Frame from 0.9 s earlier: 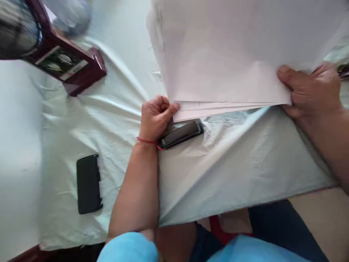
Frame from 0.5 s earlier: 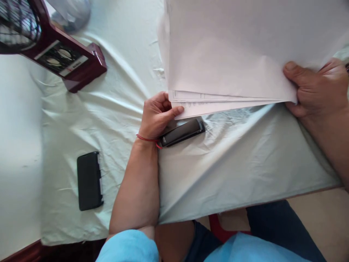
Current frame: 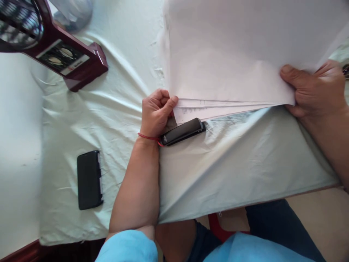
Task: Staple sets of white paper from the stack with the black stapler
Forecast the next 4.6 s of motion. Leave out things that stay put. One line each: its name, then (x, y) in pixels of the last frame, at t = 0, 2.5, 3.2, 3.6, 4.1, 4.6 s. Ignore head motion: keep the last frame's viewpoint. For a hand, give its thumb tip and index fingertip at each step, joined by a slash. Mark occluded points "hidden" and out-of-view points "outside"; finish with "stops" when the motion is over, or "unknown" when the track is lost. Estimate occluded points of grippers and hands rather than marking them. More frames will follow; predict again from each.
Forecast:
stack of white paper: (243, 49) (224, 50) (241, 54) (259, 56) (261, 62) (264, 60)
left hand: (177, 95)/(173, 103) (166, 88)/(175, 96) (186, 100)/(184, 92) (190, 113)/(176, 74) (193, 131)/(193, 109) (194, 130)/(185, 113)
right hand: (272, 68)/(284, 67) (271, 81)/(274, 75) (270, 75)/(284, 66) (278, 72)/(293, 65) (279, 76)/(291, 69) (278, 79)/(291, 71)

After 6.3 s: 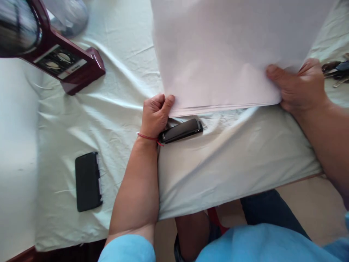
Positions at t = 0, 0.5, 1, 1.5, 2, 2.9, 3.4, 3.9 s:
stack of white paper: (234, 49) (235, 49) (235, 50) (234, 50) (236, 49) (234, 47) (235, 31) (244, 19)
left hand: (178, 93)/(165, 111) (174, 91)/(167, 111) (172, 91)/(166, 109) (176, 93)/(165, 113) (182, 101)/(173, 112) (174, 93)/(170, 107) (173, 88)/(168, 96) (152, 49)/(159, 75)
right hand: (260, 67)/(271, 63) (259, 62)/(271, 59) (264, 74)/(271, 61) (266, 73)/(273, 58) (268, 73)/(276, 63) (273, 72)/(289, 43) (276, 74)/(283, 52) (284, 64)/(288, 47)

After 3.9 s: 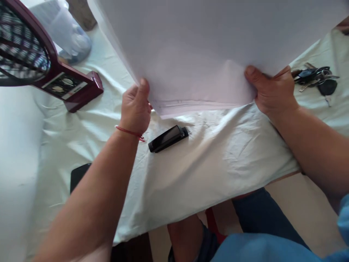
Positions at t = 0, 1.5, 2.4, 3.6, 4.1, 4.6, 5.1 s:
stack of white paper: (207, 47) (192, 65) (201, 64) (224, 79) (224, 77) (222, 78) (208, 66)
left hand: (136, 74)/(147, 92) (154, 108)/(153, 108) (155, 108)/(161, 102) (177, 131)/(162, 131) (175, 138)/(170, 132) unknown
right hand: (245, 78)/(251, 63) (235, 92)/(233, 72) (229, 94)/(234, 73) (241, 89)/(248, 78) (243, 89)/(250, 76) (240, 88)/(249, 76) (237, 83)/(242, 70)

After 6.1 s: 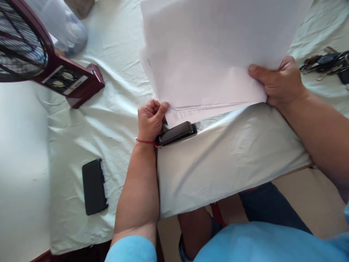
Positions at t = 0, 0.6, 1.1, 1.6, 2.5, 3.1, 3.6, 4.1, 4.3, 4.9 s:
stack of white paper: (218, 55) (216, 52) (222, 41) (223, 37) (216, 46) (217, 38) (208, 39) (205, 40) (207, 37) (209, 45)
left hand: (171, 104)/(162, 112) (160, 95)/(157, 112) (167, 100)/(161, 115) (161, 97)/(160, 114) (162, 97)/(155, 107) (169, 104)/(162, 106) (158, 99)/(149, 94) (157, 95)/(161, 99) (163, 98)/(160, 97) (166, 102)/(165, 102)
right hand: (246, 72)/(250, 60) (245, 71)/(249, 63) (248, 64)/(254, 59) (246, 66)/(251, 62) (247, 71)/(249, 63) (253, 66)/(255, 59) (250, 77)/(255, 43) (248, 76)/(250, 61) (251, 73)/(253, 60) (257, 70)/(257, 60)

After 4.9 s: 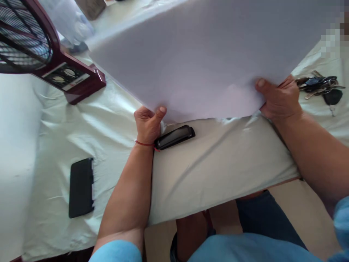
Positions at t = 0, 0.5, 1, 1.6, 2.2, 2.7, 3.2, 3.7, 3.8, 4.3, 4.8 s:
stack of white paper: (210, 60) (209, 65) (216, 74) (220, 67) (234, 75) (238, 77) (242, 77) (242, 78) stops
left hand: (166, 107)/(164, 106) (176, 114)/(166, 107) (170, 108)/(164, 107) (172, 105)/(169, 110) (181, 118)/(174, 118) (180, 133)/(177, 125) (179, 137)/(176, 127) (180, 135)/(180, 128) stops
right hand: (251, 87)/(252, 77) (235, 102)/(247, 78) (235, 102)/(247, 82) (241, 92)/(251, 80) (251, 93)/(256, 85) (254, 93)/(258, 84) (257, 92)/(262, 83) (256, 94)/(264, 86) (255, 94)/(263, 86) (254, 95)/(260, 84) (256, 94)/(263, 83)

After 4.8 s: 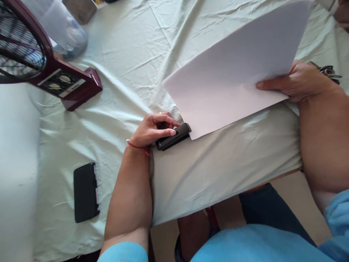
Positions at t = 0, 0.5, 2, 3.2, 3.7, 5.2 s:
stack of white paper: (237, 76) (231, 79) (223, 58) (221, 57) (220, 58) (215, 63)
black stapler: (174, 137) (174, 137) (180, 145) stops
left hand: (181, 134)/(179, 127) (182, 133)/(180, 129) (178, 137)/(173, 136) (175, 110)/(165, 113) (177, 111)/(167, 114) (165, 102)/(165, 113)
right hand: (253, 88)/(259, 77) (249, 90)/(253, 81) (240, 80)/(247, 71) (241, 75)/(247, 73) (241, 74)/(246, 72) (238, 77)/(247, 73)

